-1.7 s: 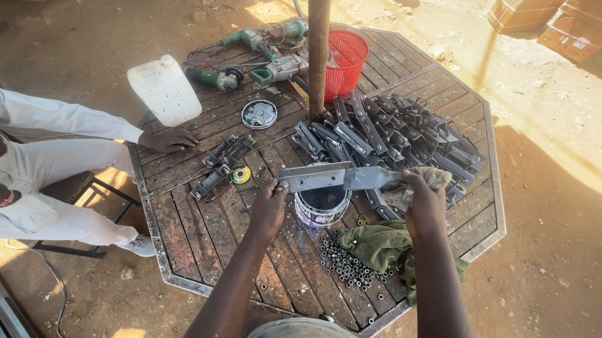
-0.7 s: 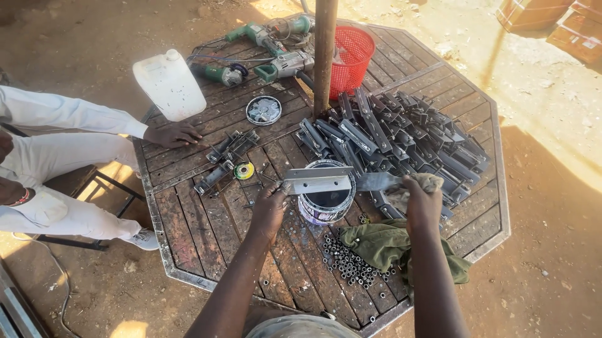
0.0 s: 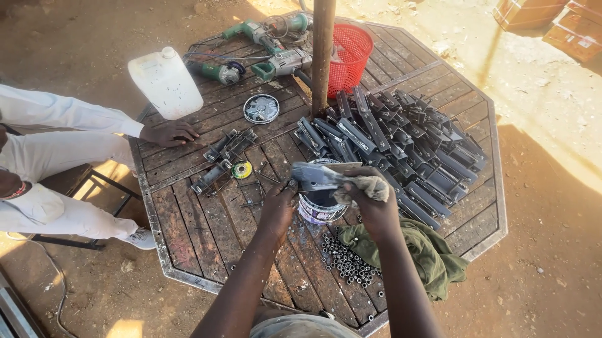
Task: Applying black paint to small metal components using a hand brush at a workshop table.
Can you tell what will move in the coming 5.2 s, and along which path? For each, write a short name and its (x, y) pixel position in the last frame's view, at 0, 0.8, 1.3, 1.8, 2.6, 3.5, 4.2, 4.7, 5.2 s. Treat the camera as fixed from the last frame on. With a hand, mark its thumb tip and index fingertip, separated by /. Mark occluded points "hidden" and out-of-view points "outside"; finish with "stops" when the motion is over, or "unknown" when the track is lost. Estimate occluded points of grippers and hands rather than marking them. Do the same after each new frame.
grey metal angle bracket: (325, 175) (313, 172) (322, 177) (319, 176) (304, 173) (311, 174) (317, 183) (324, 189) (323, 196)
paintbrush with rag-wrapped handle: (334, 179) (375, 172) (385, 179) (392, 173) (395, 175) (390, 181) (393, 165) (378, 170) (395, 184)
left hand: (295, 186)/(293, 180) (288, 183)/(292, 184) (292, 185)/(296, 186) (286, 185)/(291, 193) (272, 182)/(277, 188) (278, 179)/(284, 186) (278, 184)/(282, 187) (290, 196)/(296, 193) (288, 198)/(291, 202)
right hand: (338, 184)/(342, 173) (386, 173)/(382, 185) (404, 173)/(406, 176) (411, 172)/(408, 176) (420, 173)/(418, 176) (411, 172)/(410, 172) (406, 172)/(405, 164) (408, 161)/(407, 165) (409, 176)/(412, 177)

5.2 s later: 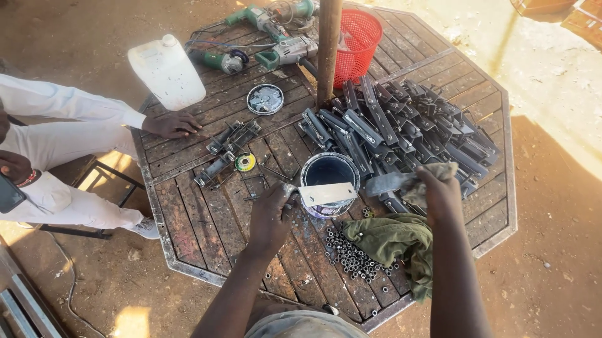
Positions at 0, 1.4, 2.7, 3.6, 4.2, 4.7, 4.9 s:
grey metal angle bracket: (327, 193) (318, 189) (284, 186) (272, 183) (278, 183) (272, 181) (271, 180)
paintbrush with rag-wrapped handle: (403, 181) (386, 165) (320, 198) (355, 179) (349, 173) stops
left hand: (290, 195)/(294, 200) (286, 190)/(293, 194) (260, 195)/(263, 206) (252, 196)/(259, 201) (258, 197)/(264, 201) (253, 195)/(258, 199) (252, 195)/(255, 199)
right hand: (417, 174)/(420, 174) (412, 159)/(412, 162) (326, 195)/(325, 179) (362, 190)/(370, 191) (301, 206)/(302, 150) (172, 322)/(111, 286) (186, 300)/(163, 262)

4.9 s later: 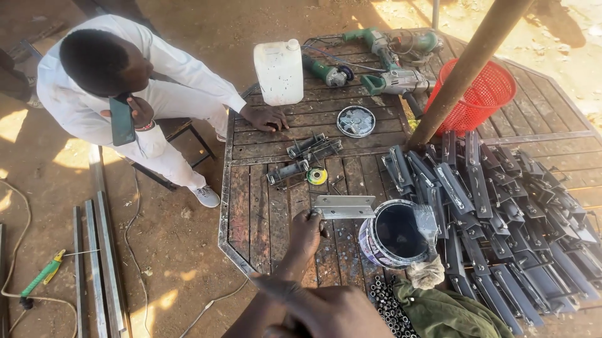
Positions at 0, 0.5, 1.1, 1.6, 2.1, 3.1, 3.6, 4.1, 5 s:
grey metal angle bracket: (344, 207) (317, 188) (279, 177) (292, 172) (304, 178) (338, 186) (341, 187) (346, 188) (359, 187)
two-bolt metal U-piece: (317, 192) (317, 192) (317, 192) (316, 201) (342, 182) (375, 210) (379, 207) (376, 211) (400, 213)
left hand: (320, 214)/(321, 219) (294, 204)/(299, 207) (278, 209)/(279, 208) (294, 205)/(287, 206) (307, 213)/(298, 218) (337, 228)/(327, 233) (341, 225)/(332, 231) (343, 227)/(336, 231) (350, 226)/(343, 230)
right hand: (266, 325)/(257, 277) (349, 286)/(347, 282) (329, 212)/(333, 216) (326, 216)/(332, 196) (348, 201)/(351, 198) (380, 224)/(385, 215) (383, 222)/(387, 211) (388, 226)/(393, 217) (399, 230)/(402, 218)

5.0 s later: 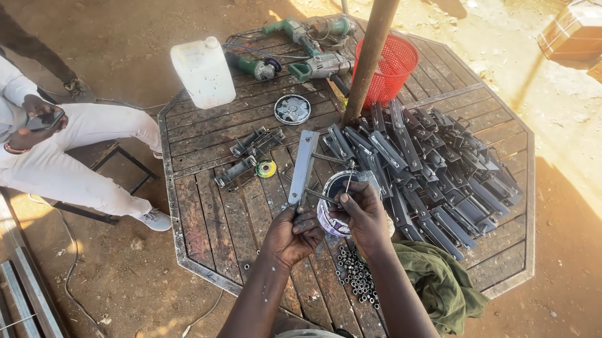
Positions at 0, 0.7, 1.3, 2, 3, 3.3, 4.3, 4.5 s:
grey metal angle bracket: (303, 167) (309, 166) (312, 162) (314, 162) (320, 165) (327, 164) (349, 180) (339, 180)
two-bolt metal U-piece: (339, 178) (346, 176) (348, 175) (350, 178) (352, 179) (361, 179) (354, 186) (336, 179)
left hand: (304, 206)/(298, 211) (307, 202)/(301, 208) (307, 200)/(302, 205) (307, 203)/(302, 210) (318, 206)/(316, 218) (322, 207)/(323, 219) (334, 219)/(339, 233) (333, 219)/(336, 232)
right hand: (345, 197)/(346, 186) (353, 194)/(353, 181) (353, 193)/(351, 181) (357, 196)/(353, 183) (354, 195)/(353, 181) (363, 189)/(363, 169) (366, 194)/(373, 165) (379, 194)/(361, 165)

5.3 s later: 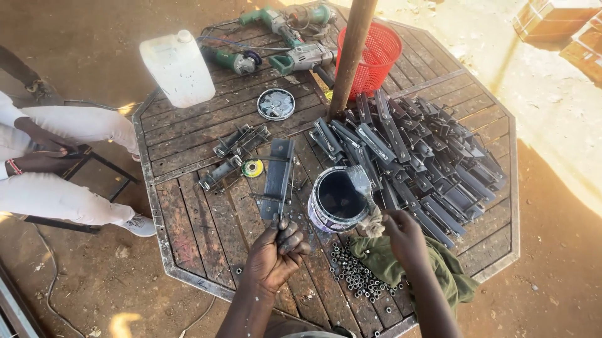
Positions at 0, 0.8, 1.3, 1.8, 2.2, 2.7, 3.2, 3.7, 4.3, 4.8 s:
grey metal angle bracket: (277, 180) (216, 183) (206, 172) (223, 148) (282, 167) (287, 208) (282, 211) (278, 208) (277, 209) (270, 229)
two-bolt metal U-piece: (279, 178) (220, 183) (206, 174) (227, 148) (282, 164) (293, 201) (286, 203) hidden hidden (268, 221)
two-bolt metal U-piece: (296, 184) (296, 184) (280, 172) (279, 152) (325, 176) (298, 219) (298, 218) (294, 209) (287, 207) (339, 183)
left hand: (282, 221)/(281, 229) (238, 222)/(238, 229) (213, 204)/(215, 209) (239, 179)/(239, 187) (293, 198)/(290, 209) (291, 222)/(297, 226) (290, 229)/(293, 235) (281, 214)/(277, 196) (277, 213)/(276, 211) (251, 244)/(255, 249)
right hand: (384, 219)/(382, 215) (269, 196)/(272, 195) (280, 185)/(284, 182) (274, 141)/(273, 148) (320, 181)/(319, 174) (303, 215)/(290, 211) (304, 213)/(292, 211) (291, 209)/(283, 203) (294, 203)/(285, 203) (333, 183)/(323, 185)

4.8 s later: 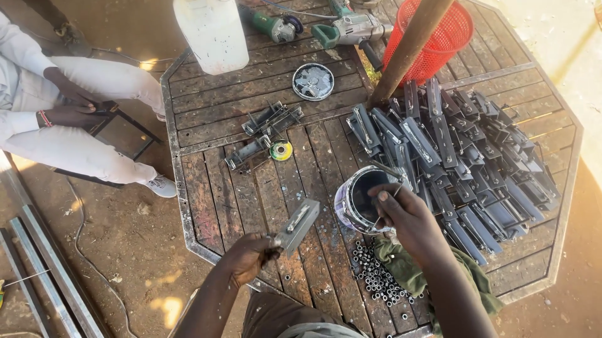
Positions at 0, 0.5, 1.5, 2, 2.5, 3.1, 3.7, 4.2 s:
grey metal angle bracket: (298, 226) (290, 219) (318, 219) (329, 224) (321, 214) (309, 196) (314, 192) (326, 211)
paintbrush with rag-wrapped handle: (404, 180) (404, 180) (404, 180) (404, 180) (405, 194) (430, 179) (385, 221) (371, 178)
two-bolt metal U-piece: (297, 218) (283, 216) (312, 216) (324, 219) (312, 211) (306, 194) (309, 190) (321, 209)
two-bolt metal U-piece: (387, 196) (354, 233) (349, 228) (344, 225) (331, 214) (318, 195) (323, 192) (336, 216)
left hand: (278, 241)/(281, 244) (286, 257)/(288, 246) (301, 258)/(308, 246) (311, 258)/(318, 247) (310, 255)/(316, 242) (303, 241)/(308, 223) (314, 232)/(313, 224) (316, 252)/(322, 233)
right hand: (382, 198)/(369, 197) (363, 211)/(351, 225) (356, 203)/(348, 223) (358, 204)/(361, 205) (390, 211)/(417, 200) (444, 197)/(448, 187) (402, 209)/(414, 217) (385, 163)/(385, 170)

